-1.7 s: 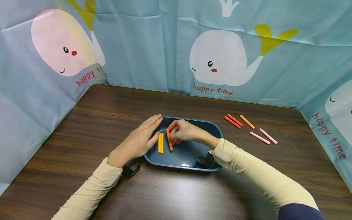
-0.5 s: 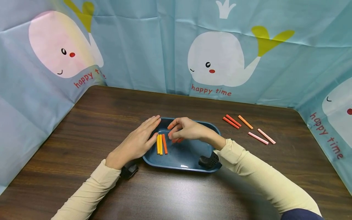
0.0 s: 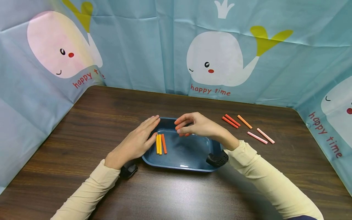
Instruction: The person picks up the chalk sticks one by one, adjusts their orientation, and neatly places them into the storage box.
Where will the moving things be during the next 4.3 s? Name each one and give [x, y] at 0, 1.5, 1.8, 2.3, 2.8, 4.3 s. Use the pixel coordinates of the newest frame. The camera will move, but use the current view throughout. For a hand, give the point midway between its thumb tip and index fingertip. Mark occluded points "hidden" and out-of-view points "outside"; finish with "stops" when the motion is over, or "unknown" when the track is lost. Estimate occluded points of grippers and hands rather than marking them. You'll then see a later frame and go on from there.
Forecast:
right hand: [173, 128] [207, 118] [218, 117] [229, 116] [234, 117] [240, 120]

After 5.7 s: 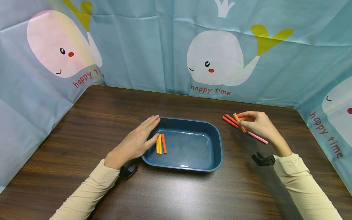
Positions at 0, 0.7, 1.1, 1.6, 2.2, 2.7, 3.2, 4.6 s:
light orange chalk stick: [240, 123] [233, 123] [228, 124] [218, 123] [204, 121] [193, 122] [182, 126] [169, 140]
right hand: [235, 120] [229, 119] [224, 119] [213, 118] [199, 116] [188, 117] [176, 121] [164, 137]

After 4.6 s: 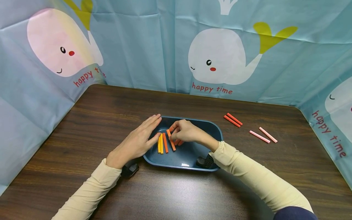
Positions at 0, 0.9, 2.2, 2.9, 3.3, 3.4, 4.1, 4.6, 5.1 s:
right hand: [166, 136] [165, 137] [182, 128] [200, 127] [213, 127] [215, 128] [238, 131] [242, 129] [249, 130]

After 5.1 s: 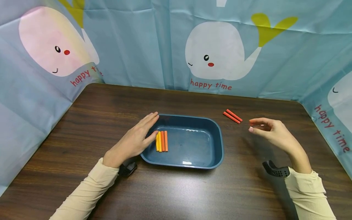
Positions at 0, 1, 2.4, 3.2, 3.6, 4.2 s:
pink chalk stick: hidden [259, 132] [249, 130] [237, 130] [228, 130] [207, 132]
right hand: [248, 126] [252, 132] [243, 128] [232, 129] [222, 128] [202, 129]

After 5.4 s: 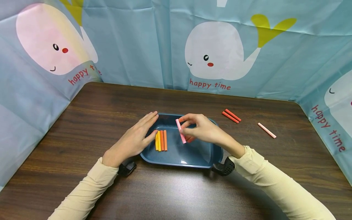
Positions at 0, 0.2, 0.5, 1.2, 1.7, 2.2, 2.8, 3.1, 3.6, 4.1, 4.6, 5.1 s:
pink chalk stick: [181, 131] [177, 132] [174, 132] [173, 137] [170, 140] stops
right hand: [174, 127] [171, 127] [168, 129] [167, 133] [166, 137] [167, 136] [175, 127] [183, 125] [199, 118] [216, 118] [227, 121] [237, 125]

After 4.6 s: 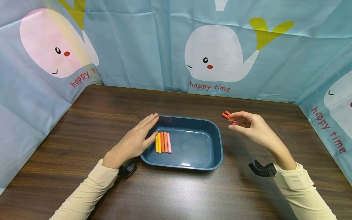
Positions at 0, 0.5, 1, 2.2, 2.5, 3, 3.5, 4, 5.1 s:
pale pink chalk stick: [266, 132] [266, 132] [266, 132] [266, 132] [266, 132] [265, 131] [263, 131] [257, 130] [236, 127]
right hand: [227, 123] [236, 126] [246, 128] [262, 130] [261, 131] [262, 131] [258, 130] [252, 128] [231, 124]

